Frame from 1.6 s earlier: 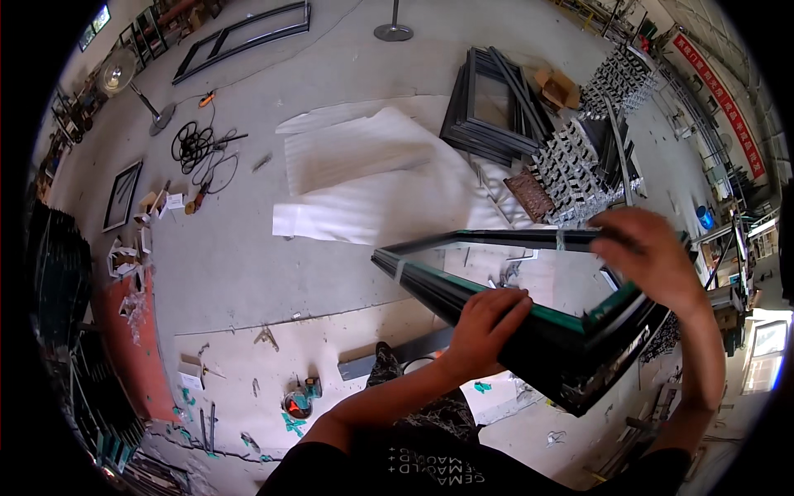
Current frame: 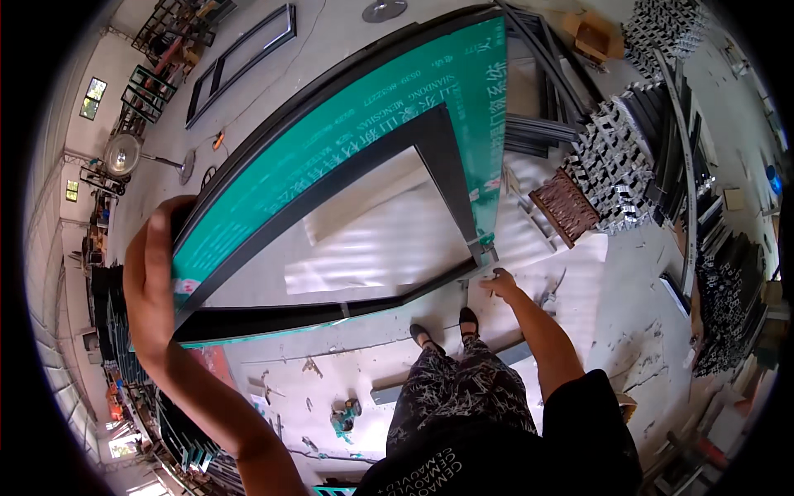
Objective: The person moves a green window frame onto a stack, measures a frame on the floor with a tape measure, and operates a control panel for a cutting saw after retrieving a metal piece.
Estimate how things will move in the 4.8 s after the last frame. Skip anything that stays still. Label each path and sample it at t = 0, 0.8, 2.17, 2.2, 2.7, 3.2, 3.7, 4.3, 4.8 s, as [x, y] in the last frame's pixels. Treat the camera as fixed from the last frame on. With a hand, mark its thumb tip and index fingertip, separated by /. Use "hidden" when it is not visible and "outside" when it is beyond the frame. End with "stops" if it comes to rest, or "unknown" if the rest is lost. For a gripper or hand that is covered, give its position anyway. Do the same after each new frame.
large green and black window frame: [360, 198] [337, 209] [207, 309] [206, 313] [215, 314] [227, 340] [187, 363] [152, 405] [143, 437]
left hand: [153, 209]/[183, 205] [181, 180]/[202, 187] [228, 360]/[238, 327] [224, 358]/[235, 329] [200, 325]/[226, 315] [198, 350]/[219, 340] [173, 375]/[182, 361] [135, 398]/[141, 398] [130, 432]/[130, 429]
right hand: [482, 285]/[491, 275] [521, 208]/[519, 206] [288, 301]/[296, 290] [287, 305]/[296, 293] [282, 296]/[297, 291] [254, 281]/[270, 277] [185, 311]/[197, 301] [139, 345]/[145, 342] [121, 397]/[124, 393]

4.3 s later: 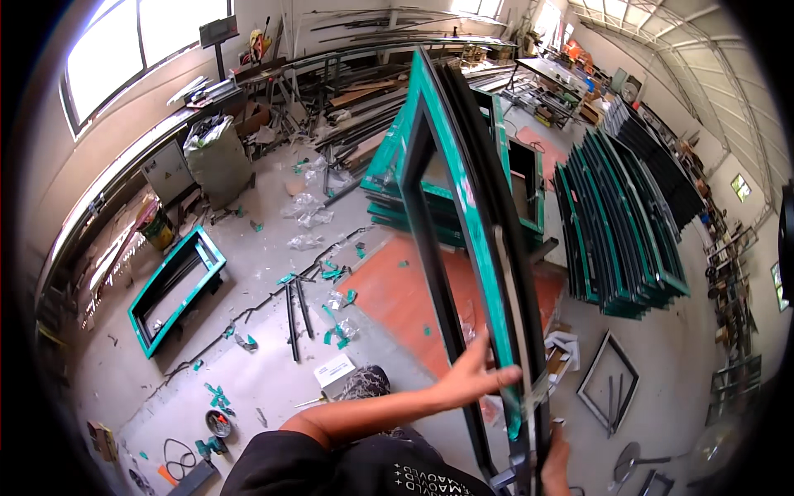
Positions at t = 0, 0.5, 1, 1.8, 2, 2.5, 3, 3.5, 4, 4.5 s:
large green and black window frame: [478, 285] [466, 114] [455, 74] [458, 99] [461, 120] [449, 136] [446, 151] [447, 154] [449, 174] [455, 168]
left hand: [513, 355]/[506, 322] [501, 95]/[515, 99] [470, 44]/[481, 50] [456, 62]/[465, 68] [446, 104]/[453, 111] [400, 201]/[398, 213] [390, 172]/[384, 177] [389, 160]/[384, 165] [395, 168]/[392, 175] [395, 162]/[393, 167]
right hand: [565, 431]/[544, 446] [597, 193]/[592, 211] [545, 88]/[535, 112] [551, 122]/[558, 104] [551, 127]/[558, 111] [541, 140]/[548, 130] [521, 176]/[530, 171] [528, 199]/[540, 192] [536, 318]/[557, 330] [508, 289]/[529, 310]

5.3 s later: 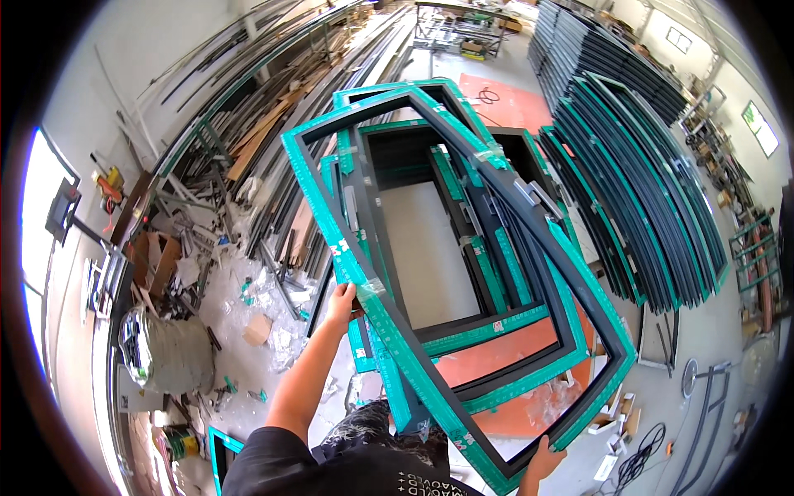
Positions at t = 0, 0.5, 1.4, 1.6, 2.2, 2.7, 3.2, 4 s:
large green and black window frame: [457, 279] [455, 278] [449, 279] [449, 280] [448, 269] [470, 247] [470, 253] [458, 257]
left hand: [352, 284]/[355, 285] [346, 279]/[351, 282] [359, 315]/[364, 319] [354, 308]/[358, 313] [352, 300]/[358, 305] [389, 241]/[388, 253] [379, 243]/[379, 250] [384, 323]/[378, 316]
right hand: [546, 438]/[560, 447] [537, 440]/[552, 449] [518, 446]/[534, 452] [517, 446]/[534, 454] [525, 451]/[539, 458] [520, 428]/[527, 435] [517, 427]/[531, 439] [491, 429]/[504, 434]

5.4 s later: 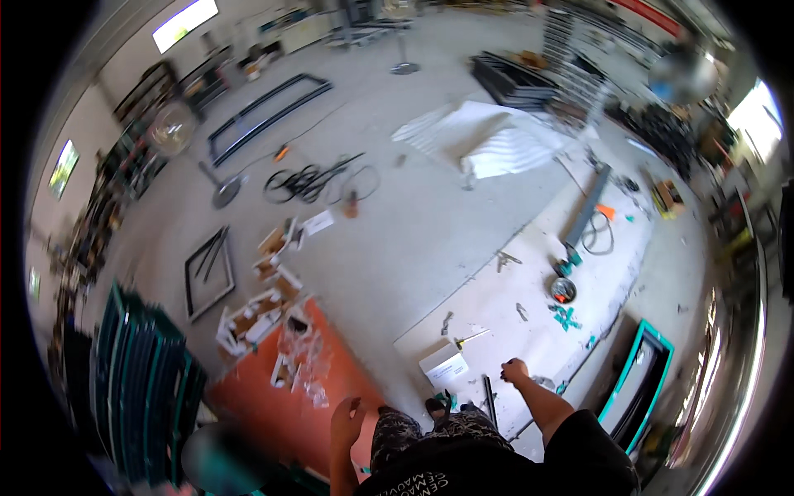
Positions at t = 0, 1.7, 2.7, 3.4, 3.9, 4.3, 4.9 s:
left hand: [355, 414]/[348, 407] [447, 187]/[445, 191] [545, 212]/[540, 215] [611, 295]/[608, 291] [646, 306]/[637, 304] [653, 315]/[645, 311] [656, 341]/[651, 333]
right hand: [490, 369]/[493, 370] [547, 260]/[544, 264] [518, 346]/[513, 348] [563, 344]/[553, 352] [619, 358]/[611, 363] [645, 353]/[637, 360] [634, 386]/[626, 388]

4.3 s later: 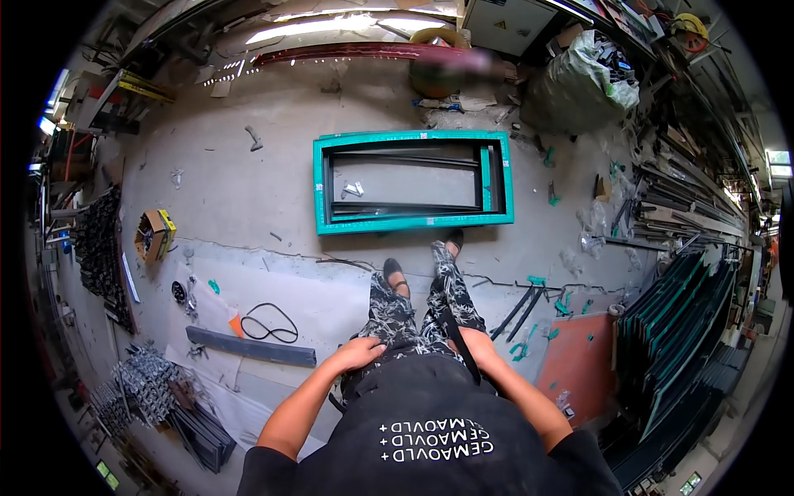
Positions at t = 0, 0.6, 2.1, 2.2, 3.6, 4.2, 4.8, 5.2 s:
tape measure: hidden hidden [664, 83] [664, 83] [627, 64] [631, 62] [640, 71] [650, 127]
left hand: [385, 348]/[379, 349] [417, 326]/[405, 331] [543, 279]/[530, 271] [548, 276]/[535, 269] [620, 171]/[616, 185] [625, 163]/[620, 177] [601, 176]/[595, 188] [605, 207]/[600, 216]
right hand: [447, 344]/[455, 341] [474, 298]/[477, 301] [558, 299]/[553, 302] [560, 297]/[555, 300] [613, 82]/[608, 70] [610, 76]/[607, 69] [613, 66]/[602, 68] [604, 107]/[601, 131]

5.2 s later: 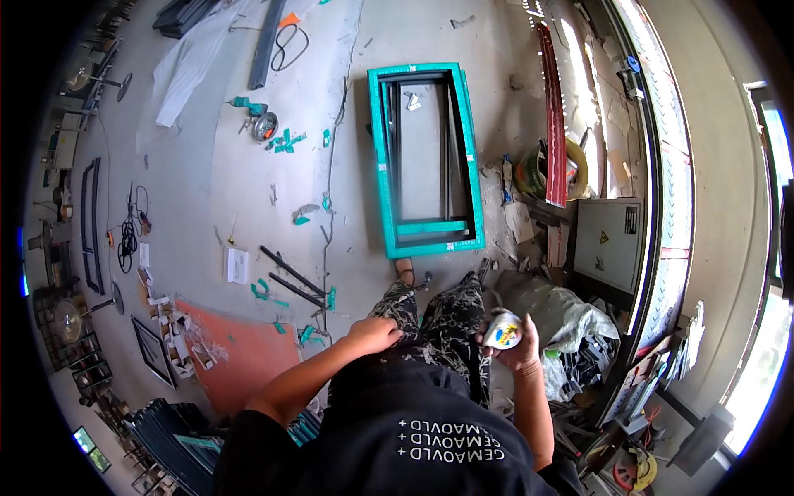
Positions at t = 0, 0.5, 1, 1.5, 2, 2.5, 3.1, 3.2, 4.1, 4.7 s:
tape measure: [502, 331] [437, 262] [473, 264] [482, 266] [504, 249] [494, 235] [489, 235] [488, 235] [496, 240] [488, 240]
left hand: [402, 335]/[392, 332] [424, 321]/[418, 314] [451, 319]/[447, 316] [477, 308]/[473, 303] [379, 278]/[375, 275] [417, 316]/[411, 310] [415, 314]/[412, 309] [416, 314]/[412, 310] [386, 256]/[381, 259] [386, 254]/[385, 254]
right hand: [526, 313]/[493, 312] [446, 296]/[433, 296] [468, 308]/[461, 310] [485, 308]/[479, 305] [506, 267]/[509, 267] [495, 245]/[500, 247] unknown

